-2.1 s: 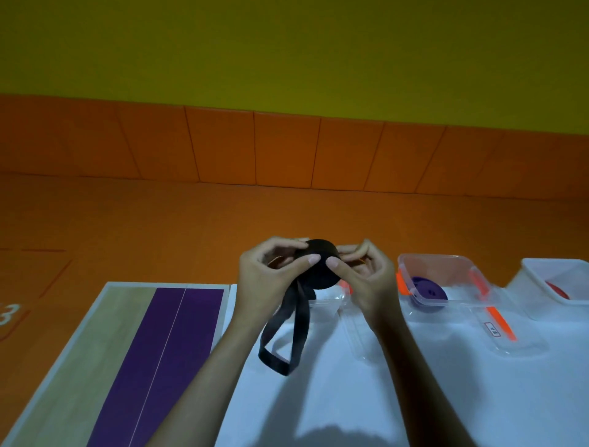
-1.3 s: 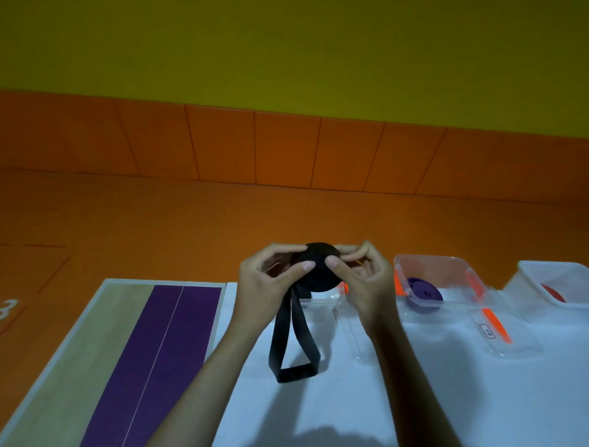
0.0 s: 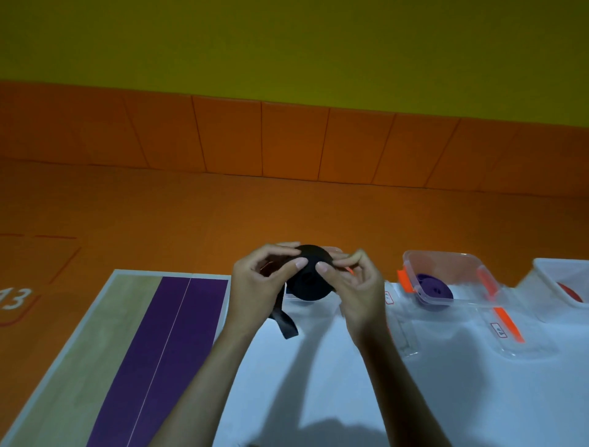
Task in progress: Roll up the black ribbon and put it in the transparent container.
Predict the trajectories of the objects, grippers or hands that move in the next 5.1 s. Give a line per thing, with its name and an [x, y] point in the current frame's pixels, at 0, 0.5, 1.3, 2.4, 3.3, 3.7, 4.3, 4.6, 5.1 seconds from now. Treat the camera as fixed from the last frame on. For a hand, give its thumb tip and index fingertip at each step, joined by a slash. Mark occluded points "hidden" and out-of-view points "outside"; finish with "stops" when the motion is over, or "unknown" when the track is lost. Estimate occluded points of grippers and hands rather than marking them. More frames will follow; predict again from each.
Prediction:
black ribbon roll: [310, 273] [323, 281] [358, 276] [334, 291] [320, 284] [315, 284] [321, 287] [326, 285] [314, 288]
left hand: [299, 261]/[297, 251] [310, 273]/[306, 260] [278, 347]/[283, 341] [311, 292]/[311, 271] [302, 286]/[298, 271] [303, 283]/[295, 273] [306, 283]/[305, 264] [307, 290]/[305, 269] [300, 286]/[294, 273]
right hand: [318, 265]/[336, 269] [328, 266]/[338, 258] [370, 259]/[372, 256] [337, 280]/[340, 270] [329, 270]/[331, 263] [321, 277]/[329, 271] [327, 278]/[334, 271] [333, 275]/[340, 269] [318, 274]/[334, 271]

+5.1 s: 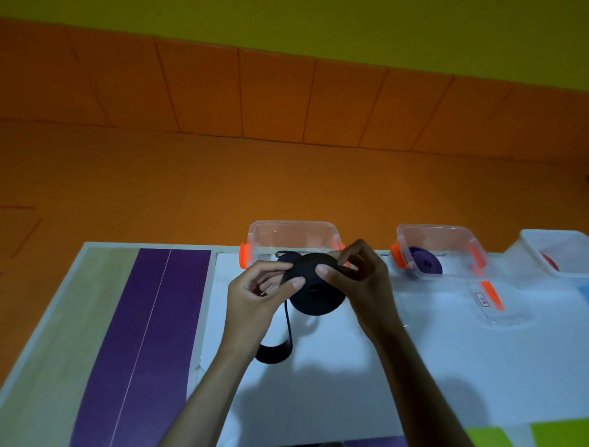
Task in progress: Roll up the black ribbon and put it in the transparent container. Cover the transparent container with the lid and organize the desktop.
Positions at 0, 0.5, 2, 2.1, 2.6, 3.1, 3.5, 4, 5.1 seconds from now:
black ribbon roll: [316, 284] [319, 282] [306, 254] [302, 257] [295, 263] stops
clear lid with orange handle: [371, 297] [371, 297] [371, 297] [371, 297] [371, 297] [371, 297] [371, 297] [369, 293] [348, 284]
left hand: [299, 282]/[292, 266] [300, 279]/[298, 262] [295, 244]/[287, 239] [292, 242]/[285, 237] [291, 240]/[283, 243] [290, 249]/[280, 250] [289, 251]/[279, 247] [287, 283]/[280, 273] [259, 297]/[256, 271]
right hand: [320, 267]/[338, 263] [322, 269]/[336, 263] [316, 244]/[320, 244] [311, 249]/[318, 252] [302, 255]/[310, 256] [301, 265]/[309, 261] [305, 251]/[308, 244] [362, 292]/[372, 282] [345, 299]/[354, 278]

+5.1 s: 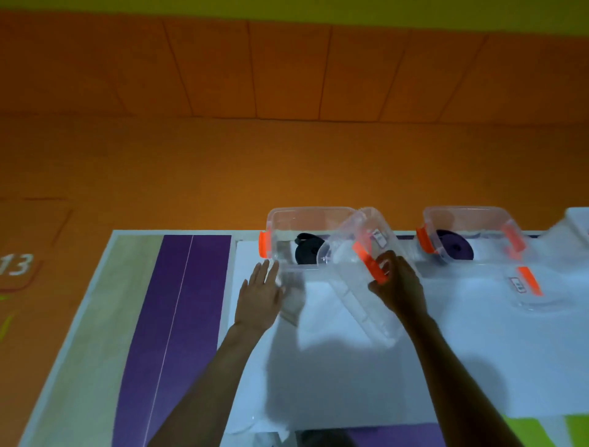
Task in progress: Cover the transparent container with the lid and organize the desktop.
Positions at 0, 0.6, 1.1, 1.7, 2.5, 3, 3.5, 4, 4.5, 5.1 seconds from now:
clear lid with orange handle: [370, 272] [315, 235] stops
clear lid with orange handle: [531, 281] [531, 281] [531, 281] [531, 281] [531, 281] [548, 268] [532, 270] [573, 315] [570, 268] [491, 231]
left hand: [279, 286]/[275, 261] [274, 231]/[273, 237] [273, 237]/[258, 237] [275, 236]/[267, 231] [392, 273]/[387, 249] [456, 289]/[462, 256] [459, 292]/[475, 257] [456, 295]/[465, 259] [457, 278]/[457, 257] [447, 230]/[439, 211]
right hand: [367, 288]/[377, 266] [316, 243]/[308, 231] [352, 231]/[368, 221] [358, 230]/[360, 228] [456, 293]/[449, 290] [523, 293]/[524, 280] [531, 288]/[535, 282] [574, 330]/[586, 333] [571, 285]/[578, 274] [491, 242]/[484, 229]

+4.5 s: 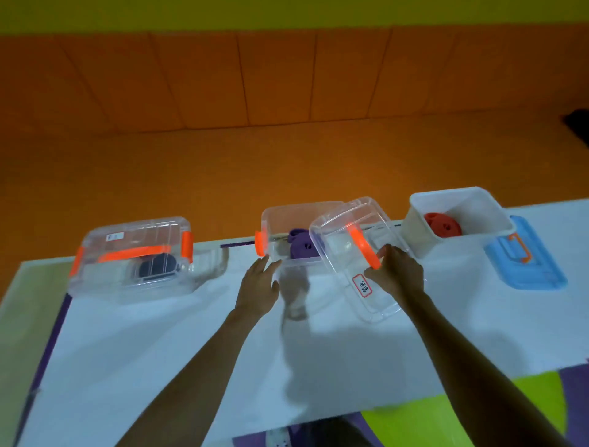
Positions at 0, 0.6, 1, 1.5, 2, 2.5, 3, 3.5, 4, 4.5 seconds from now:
clear lid with orange handle: [364, 258] [312, 229] [311, 229] [310, 224] [302, 229] [291, 211] [313, 232] stops
left hand: [274, 280]/[278, 258] [273, 231]/[266, 213] [270, 235]/[260, 223] [270, 235]/[258, 227] [295, 190]/[292, 175] [249, 199]/[245, 204] [271, 208]/[257, 207] [267, 218]/[267, 220] [268, 220]/[262, 219] [275, 234]/[263, 219]
right hand: [369, 275]/[379, 262] [322, 238]/[318, 225] [346, 219]/[356, 205] [351, 210]/[348, 210] [336, 189]/[328, 190] [332, 222]/[340, 208] [347, 205]/[342, 201] [346, 210]/[353, 216] [352, 215]/[351, 218] [351, 226]/[354, 216]

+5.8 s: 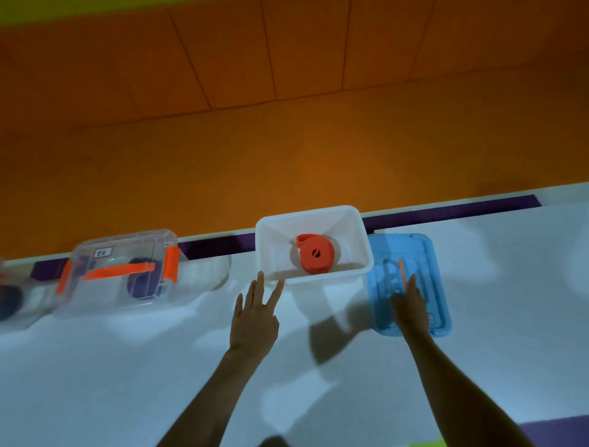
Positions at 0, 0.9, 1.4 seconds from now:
blue lid with orange handle: [406, 283] [327, 227] [306, 242]
left hand: [272, 327]/[277, 281] [250, 251]/[240, 245] [263, 260]/[259, 246]
right hand: [397, 295]/[409, 278] [345, 226]/[342, 226] [356, 235]/[358, 223]

